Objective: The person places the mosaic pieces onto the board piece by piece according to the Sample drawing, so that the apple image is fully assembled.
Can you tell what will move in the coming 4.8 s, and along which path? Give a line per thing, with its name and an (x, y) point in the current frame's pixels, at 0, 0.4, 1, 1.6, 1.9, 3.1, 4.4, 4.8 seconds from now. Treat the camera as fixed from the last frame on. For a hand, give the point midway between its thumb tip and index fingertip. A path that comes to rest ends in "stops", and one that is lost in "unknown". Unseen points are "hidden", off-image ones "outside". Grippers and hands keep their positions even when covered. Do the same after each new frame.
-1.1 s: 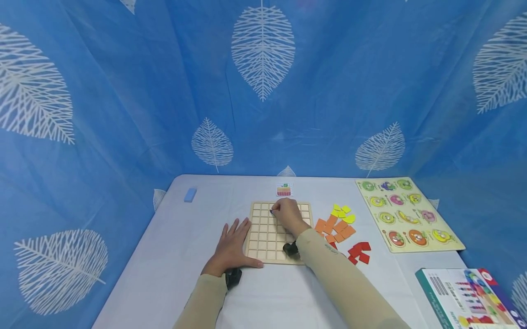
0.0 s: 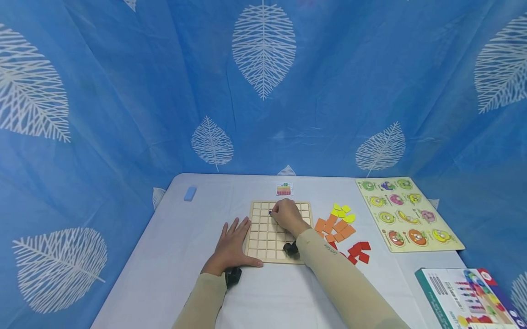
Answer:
right hand: (274, 215) (279, 205) (300, 206) (334, 201) (340, 202) (337, 207) (334, 205) (330, 204)

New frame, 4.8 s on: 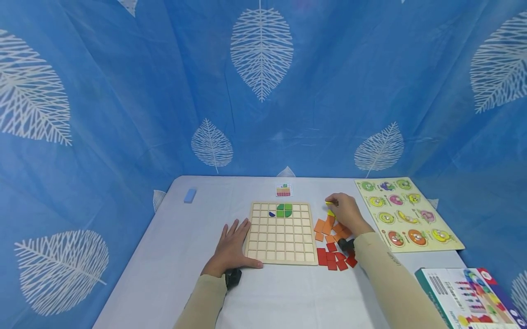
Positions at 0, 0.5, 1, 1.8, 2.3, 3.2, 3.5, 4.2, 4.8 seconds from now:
yellow mosaic piece: (329, 203) (326, 204) (318, 203) (291, 209) (279, 213) (256, 219) stops
right hand: (329, 204) (327, 205) (320, 204) (293, 209) (280, 212) (257, 218) (256, 219) (255, 220) (256, 213)

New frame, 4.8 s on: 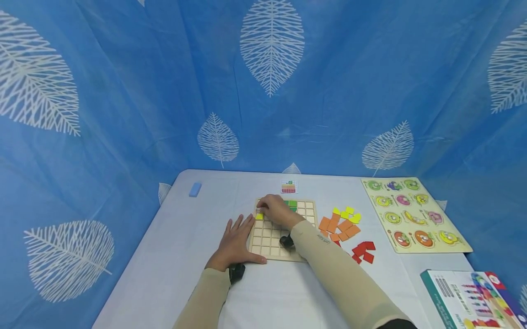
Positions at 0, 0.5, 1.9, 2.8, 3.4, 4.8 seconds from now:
yellow mosaic piece: (349, 210) (349, 210) (349, 211) (348, 210) (344, 207) (314, 206)
right hand: (261, 209) (297, 192) (349, 214) (350, 213) (345, 208) (314, 208)

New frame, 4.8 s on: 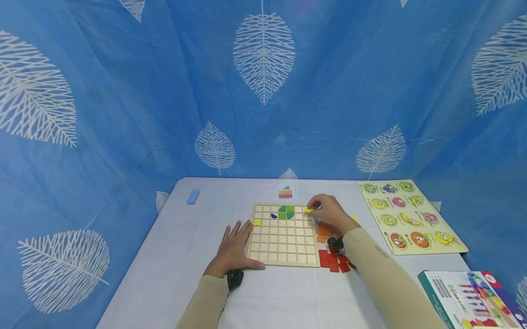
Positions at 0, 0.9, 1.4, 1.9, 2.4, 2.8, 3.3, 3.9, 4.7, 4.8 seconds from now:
yellow mosaic piece: (310, 210) (276, 221) (267, 223) stops
right hand: (311, 212) (277, 222) (269, 224) (268, 224) (267, 225) (271, 222) (307, 209) (331, 212) stops

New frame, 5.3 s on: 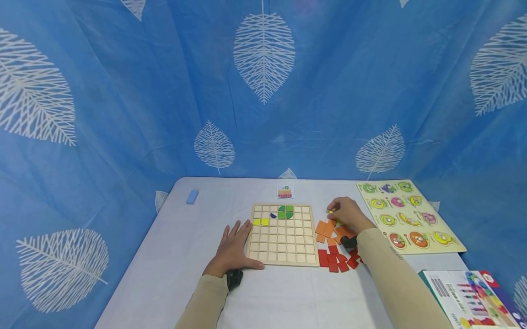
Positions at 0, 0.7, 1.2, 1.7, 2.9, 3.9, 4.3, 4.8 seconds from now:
yellow mosaic piece: (331, 212) (326, 211) (311, 215) (297, 217) (272, 222) stops
right hand: (330, 214) (327, 206) (312, 208) (296, 211) (272, 218) (271, 221) (273, 220) (279, 215)

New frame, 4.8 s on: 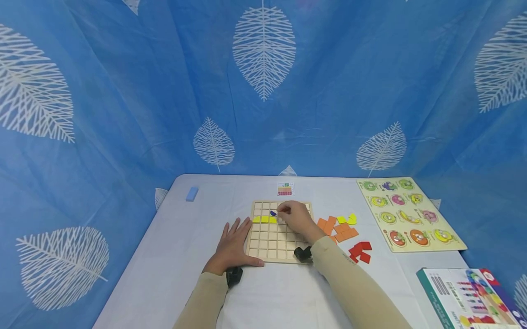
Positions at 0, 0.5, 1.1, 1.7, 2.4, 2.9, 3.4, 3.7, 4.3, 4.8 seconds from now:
yellow mosaic piece: (352, 218) (352, 218) (352, 218) (352, 218) (350, 217) (350, 217) (349, 215) (344, 212) (328, 210) (309, 212)
right hand: (279, 213) (302, 207) (339, 202) (354, 210) (351, 216) (354, 219) (351, 215) (346, 211) (330, 210) (310, 213)

